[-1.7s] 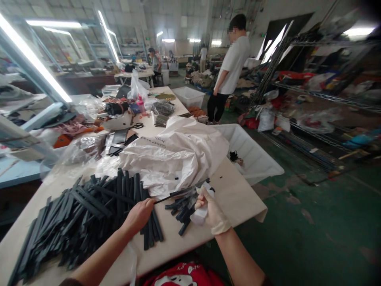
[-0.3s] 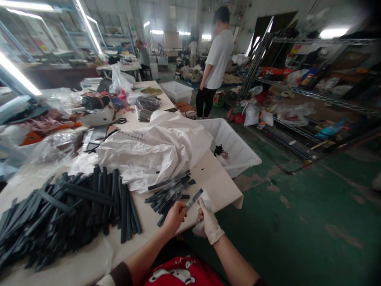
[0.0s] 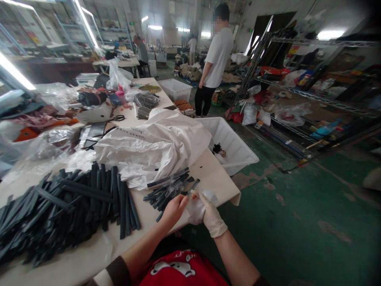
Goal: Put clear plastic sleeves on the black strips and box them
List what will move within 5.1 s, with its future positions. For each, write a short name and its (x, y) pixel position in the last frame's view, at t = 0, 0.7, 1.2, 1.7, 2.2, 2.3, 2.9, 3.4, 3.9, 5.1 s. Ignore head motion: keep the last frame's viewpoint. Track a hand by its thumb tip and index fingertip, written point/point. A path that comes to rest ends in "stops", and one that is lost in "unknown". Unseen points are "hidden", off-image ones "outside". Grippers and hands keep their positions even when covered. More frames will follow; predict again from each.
bunch of clear plastic sleeves: (198, 208) (174, 202) (172, 194) (190, 192) (195, 217) (201, 210) (200, 209) (192, 202) (180, 201) (203, 209)
black strip: hidden (116, 218) (117, 204) (173, 199) (189, 195) (189, 201) (187, 195) hidden hidden hidden
black strip: hidden (121, 217) (121, 196) (166, 201) (167, 203) (170, 205) (165, 210) (173, 198) (158, 213) (185, 196)
left hand: (186, 199)/(187, 202) (126, 201)/(126, 197) (124, 192)/(126, 192) (169, 205)/(165, 209) (175, 208)/(172, 211) (177, 210)/(173, 215) (182, 197)/(181, 201) (180, 198)/(177, 205) (171, 204)/(170, 213) (185, 193)/(184, 193)
right hand: (199, 194)/(196, 196) (170, 190)/(173, 198) (174, 178)/(172, 185) (181, 187)/(182, 193) (196, 192)/(193, 202) (202, 189)/(196, 193) (203, 192)/(199, 193) (188, 192)/(187, 197) (176, 190)/(177, 199) (203, 192)/(199, 193)

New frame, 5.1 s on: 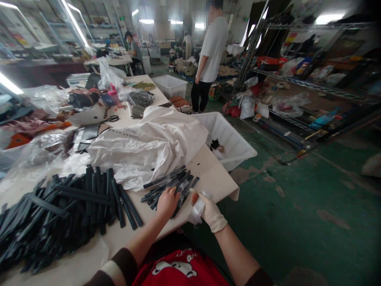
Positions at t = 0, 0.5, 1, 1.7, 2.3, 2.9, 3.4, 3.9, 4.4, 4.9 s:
bunch of clear plastic sleeves: (199, 208) (174, 204) (165, 202) (169, 202) (166, 200) (162, 192) (177, 192) (184, 195) (180, 200) (170, 208)
black strip: hidden hidden hidden hidden (101, 196) (126, 187) (160, 200) (168, 196) (169, 198) (178, 185)
left hand: (181, 193)/(181, 193) (166, 201)/(164, 205) (146, 222)/(145, 229) (158, 198)/(159, 206) (105, 200)/(112, 198) (117, 192)/(125, 188) (160, 203)/(165, 210) (167, 204)/(168, 214) (162, 205)/(162, 212) (162, 201)/(161, 209)

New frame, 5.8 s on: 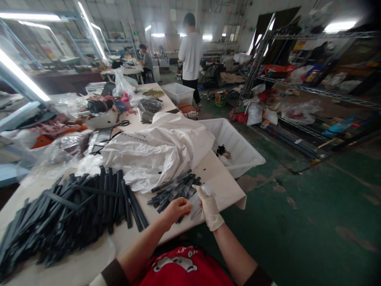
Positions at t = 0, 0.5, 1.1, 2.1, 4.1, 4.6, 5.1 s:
bunch of clear plastic sleeves: (198, 203) (178, 205) (167, 199) (190, 230) (163, 210) (165, 206) (171, 199)
black strip: hidden (126, 207) (156, 194) (186, 207) hidden hidden hidden
black strip: hidden hidden hidden hidden hidden (137, 215) (151, 194)
left hand: (191, 204)/(190, 208) (134, 201)/(137, 201) (151, 195)/(154, 198) (176, 215)/(173, 225) (156, 194)/(157, 195) (132, 205)/(136, 206) (142, 201)/(142, 201)
right hand: (197, 188)/(194, 193) (176, 192)/(176, 197) (171, 182)/(171, 188) (190, 200)/(183, 201) (165, 189)/(163, 193) (161, 193)/(163, 197) (178, 179)/(174, 184)

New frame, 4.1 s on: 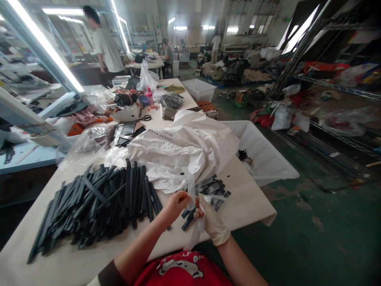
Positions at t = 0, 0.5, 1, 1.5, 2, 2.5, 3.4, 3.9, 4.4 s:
bunch of clear plastic sleeves: (197, 219) (199, 215) (208, 210) (225, 237) (226, 245) (238, 243) (213, 216) (211, 204) (210, 192)
black strip: hidden (161, 215) (182, 199) (223, 202) (235, 210) (212, 198) hidden hidden hidden
left hand: (189, 201)/(189, 202) (157, 205)/(161, 205) (173, 205)/(173, 206) (210, 219)/(206, 216) (216, 226)/(213, 234) (207, 203)/(205, 205) (188, 209)/(189, 214) unknown
right hand: (198, 196)/(195, 199) (195, 200)/(195, 204) (215, 188)/(209, 193) (217, 207)/(217, 218) (235, 214)/(225, 213) (238, 208)/(228, 207) (207, 204)/(210, 211) unknown

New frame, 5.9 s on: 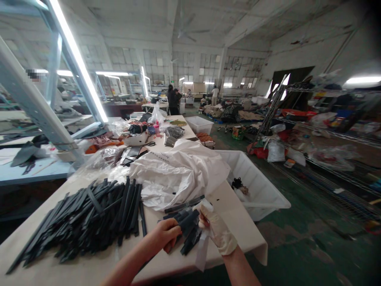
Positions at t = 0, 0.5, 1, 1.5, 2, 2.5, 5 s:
bunch of clear plastic sleeves: (204, 226) (203, 212) (203, 221) (195, 212) hidden hidden (182, 218)
black strip: (187, 222) (183, 219) (186, 213) (176, 205) (188, 216) (200, 227) hidden
left hand: (184, 230)/(178, 236) (178, 231)/(173, 233) (178, 221)/(174, 226) (170, 213)/(167, 218) unknown
right hand: (203, 206)/(205, 215) (200, 210)/(204, 219) (205, 195)/(205, 206) (189, 198)/(192, 205) unknown

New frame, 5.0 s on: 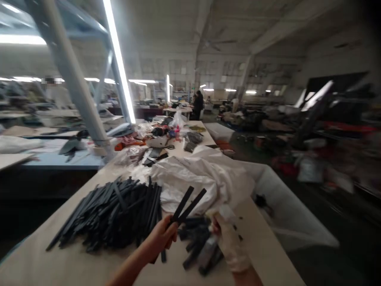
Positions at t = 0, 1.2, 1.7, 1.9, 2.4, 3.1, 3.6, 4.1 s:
bunch of clear plastic sleeves: (214, 237) (235, 278) (237, 272) (234, 267) (230, 233) (231, 231) (251, 235) (233, 274)
black strip: (189, 208) (233, 232) (214, 219) (217, 212) hidden hidden hidden hidden
black strip: (180, 208) (214, 229) (206, 220) (202, 214) (217, 225) (214, 223) (225, 252) (241, 243)
left hand: (177, 224)/(176, 228) (221, 249)/(212, 251) (211, 223)/(208, 225) (212, 212)/(210, 214) (216, 241)/(214, 246) (210, 235)/(206, 246) (222, 266)/(219, 285) (221, 257)/(213, 264)
right hand: (220, 214)/(219, 223) (234, 234)/(226, 243) (242, 237)/(235, 235) (244, 237)/(241, 230) (238, 218)/(232, 215) (234, 227)/(233, 238) (248, 230)/(246, 242) (231, 251)/(227, 258)

